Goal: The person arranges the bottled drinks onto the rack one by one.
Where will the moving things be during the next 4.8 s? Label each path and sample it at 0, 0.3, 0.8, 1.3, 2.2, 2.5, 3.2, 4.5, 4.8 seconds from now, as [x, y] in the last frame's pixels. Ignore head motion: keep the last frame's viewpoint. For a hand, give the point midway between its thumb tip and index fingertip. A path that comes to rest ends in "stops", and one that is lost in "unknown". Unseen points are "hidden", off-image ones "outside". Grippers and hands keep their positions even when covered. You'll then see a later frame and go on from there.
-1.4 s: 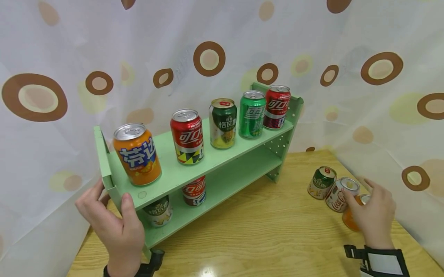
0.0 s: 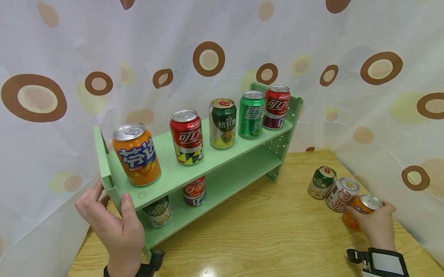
orange Fanta can: [361, 212] [361, 211] [364, 211] [371, 197] [337, 168] [321, 162] [287, 164] [252, 165] [249, 166]
right hand: [367, 202] [367, 203] [371, 202] [375, 188] [339, 159] [324, 151] [288, 154] [254, 157] [251, 158]

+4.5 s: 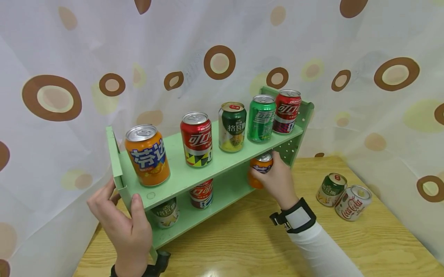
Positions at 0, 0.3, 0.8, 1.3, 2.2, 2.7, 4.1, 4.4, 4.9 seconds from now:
orange Fanta can: [261, 169] [257, 170] [253, 169] [252, 168] [250, 166] [250, 166] [244, 169] [242, 171] [238, 173]
right hand: [262, 161] [259, 162] [255, 158] [252, 157] [252, 157] [253, 162] [247, 165] [245, 167] [241, 169]

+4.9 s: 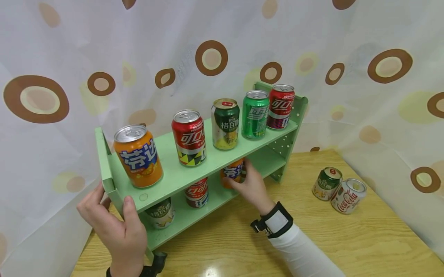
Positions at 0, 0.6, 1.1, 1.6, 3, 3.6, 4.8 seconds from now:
right hand: [237, 166] [232, 168] [231, 169] [233, 167] [304, 165] [344, 169] [350, 184]

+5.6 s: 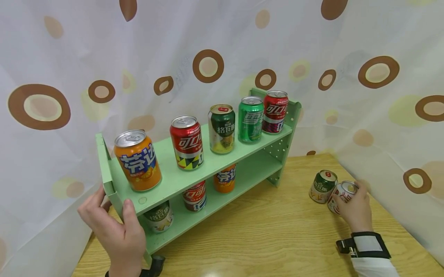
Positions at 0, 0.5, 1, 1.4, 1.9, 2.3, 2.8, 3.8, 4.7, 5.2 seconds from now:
white Coca-Cola can: [342, 198] [346, 196] [354, 184] [347, 173] [321, 166] [299, 168] [276, 167] [257, 168] [252, 165] [251, 164]
right hand: [347, 187] [352, 186] [358, 175] [352, 164] [327, 158] [304, 159] [280, 159] [261, 157] [256, 154] [257, 153]

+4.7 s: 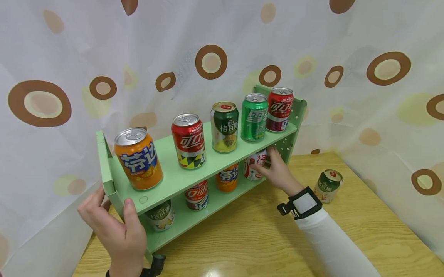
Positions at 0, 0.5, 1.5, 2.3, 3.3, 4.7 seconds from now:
right hand: [259, 153] [260, 152] [257, 151] [263, 153] [330, 162] [332, 177]

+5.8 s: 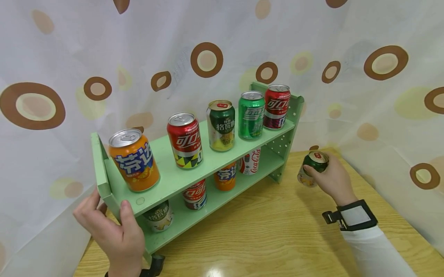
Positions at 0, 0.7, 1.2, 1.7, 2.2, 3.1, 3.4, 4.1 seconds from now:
green and cream kvass can: [312, 168] [294, 163] [285, 159] [279, 157] [277, 155] [274, 153] [273, 152] [272, 150]
right hand: [315, 159] [295, 154] [288, 149] [282, 146] [280, 144] [282, 144] [281, 143] [279, 140]

